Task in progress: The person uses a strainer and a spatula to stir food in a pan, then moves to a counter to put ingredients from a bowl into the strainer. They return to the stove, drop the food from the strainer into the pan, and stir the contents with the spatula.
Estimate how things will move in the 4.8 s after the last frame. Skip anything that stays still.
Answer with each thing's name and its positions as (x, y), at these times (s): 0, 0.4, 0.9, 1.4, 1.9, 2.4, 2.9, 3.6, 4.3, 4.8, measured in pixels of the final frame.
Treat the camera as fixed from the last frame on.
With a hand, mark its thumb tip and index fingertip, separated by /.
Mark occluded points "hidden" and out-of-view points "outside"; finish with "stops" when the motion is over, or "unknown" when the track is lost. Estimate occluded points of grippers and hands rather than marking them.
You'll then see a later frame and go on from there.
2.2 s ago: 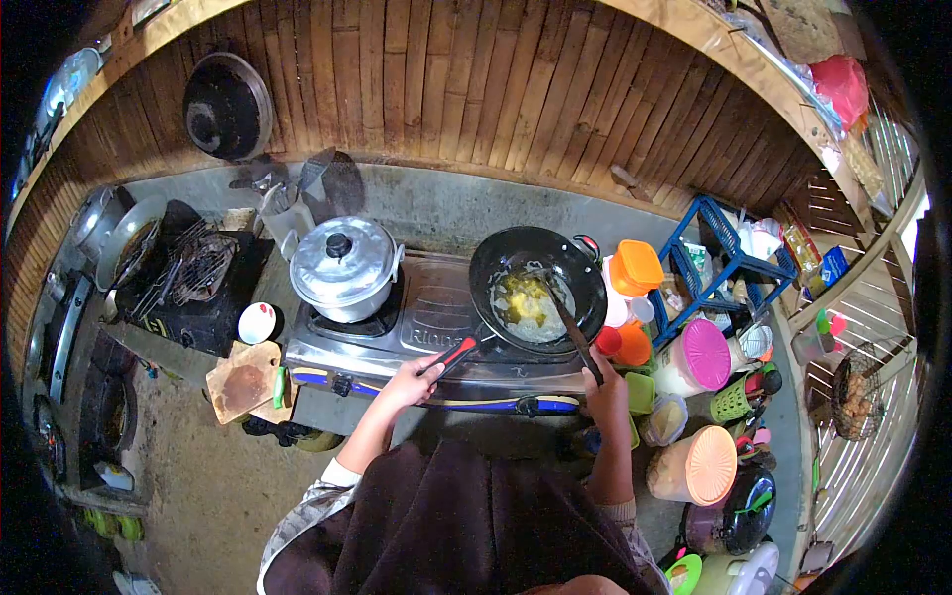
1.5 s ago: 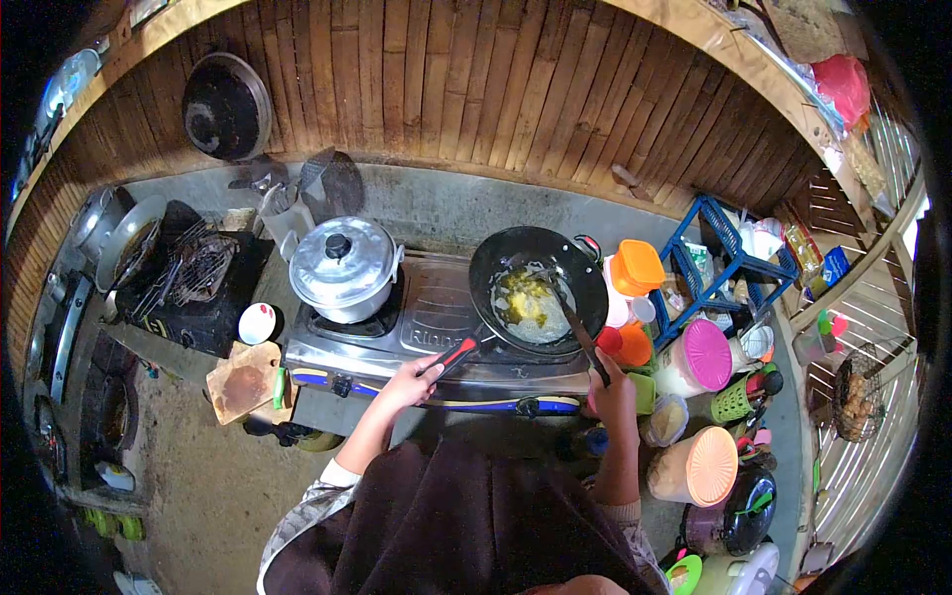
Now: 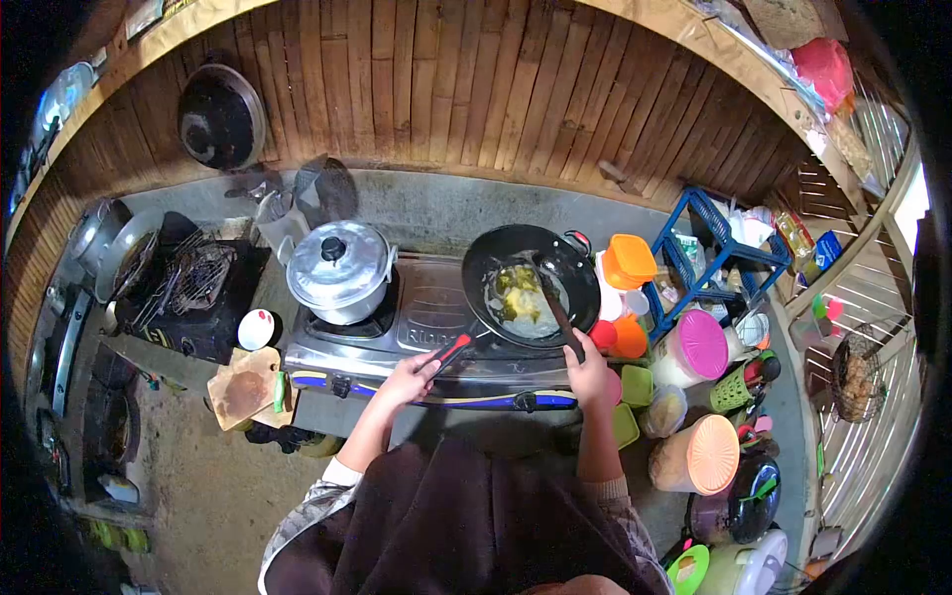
metal spatula with dark wooden handle: (556, 309) (570, 340) (600, 358) (573, 351) (549, 320) (567, 338) (574, 352) (580, 364) (569, 329) (561, 316)
left hand: (439, 361)/(442, 351) (438, 362)/(440, 350) (436, 360)/(440, 347) (432, 356)/(437, 345) (431, 353)/(433, 354) (392, 335)/(409, 356) (470, 357)/(463, 363) (476, 357)/(471, 359) (468, 351)/(463, 345) (468, 349)/(459, 344)
right hand: (568, 345)/(577, 328) (599, 385)/(604, 368) (650, 409)/(650, 401) (612, 393)/(612, 385) (559, 360)/(565, 345) (580, 374)/(586, 360) (593, 397)/(601, 385) (610, 421)/(616, 409) (592, 375)/(599, 359) (572, 363)/(582, 334)

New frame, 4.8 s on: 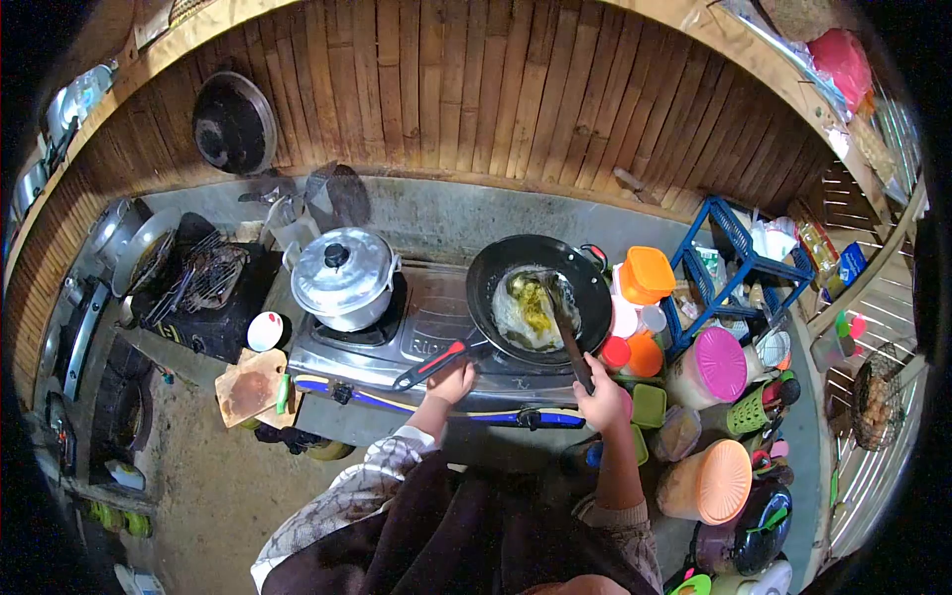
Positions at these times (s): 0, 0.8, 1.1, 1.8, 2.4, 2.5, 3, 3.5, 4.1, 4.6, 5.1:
metal spatula with dark wooden handle: (567, 332) (564, 336) (580, 366) (591, 384) (567, 337) (566, 331) (578, 353) (587, 390) (587, 386) (552, 354) (567, 345)
right hand: (576, 382)/(588, 351) (586, 381)/(592, 361) (609, 415)/(615, 389) (620, 437)/(629, 413) (577, 387)/(587, 361) (573, 379)/(584, 354) (596, 400)/(604, 378) (617, 431)/(622, 420) (619, 435)/(625, 421) (571, 402)/(580, 382) (576, 387)/(585, 367)

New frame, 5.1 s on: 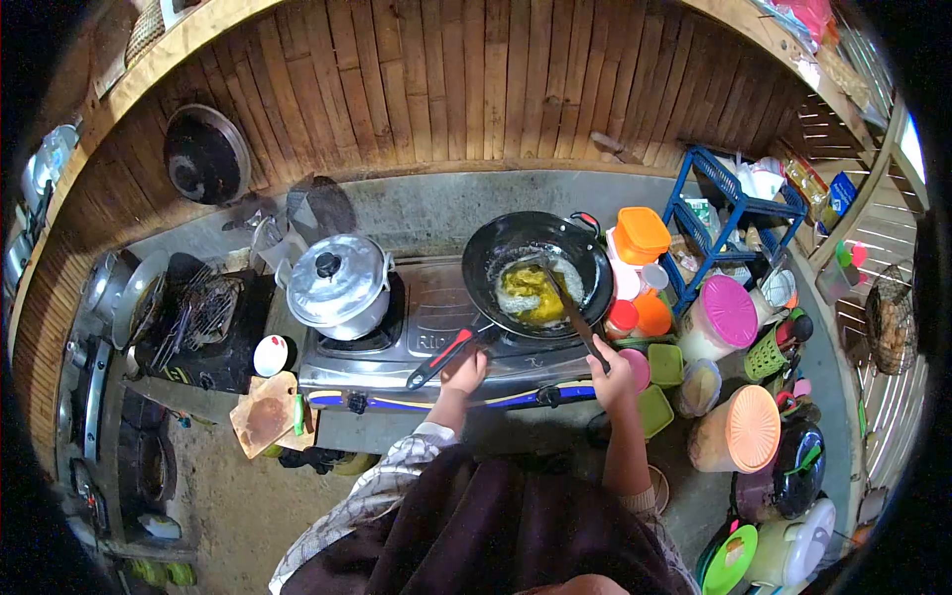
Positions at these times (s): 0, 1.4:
metal spatula with dark wooden handle: (574, 314) (603, 348)
right hand: (590, 355)/(595, 334) (641, 392)/(647, 370)

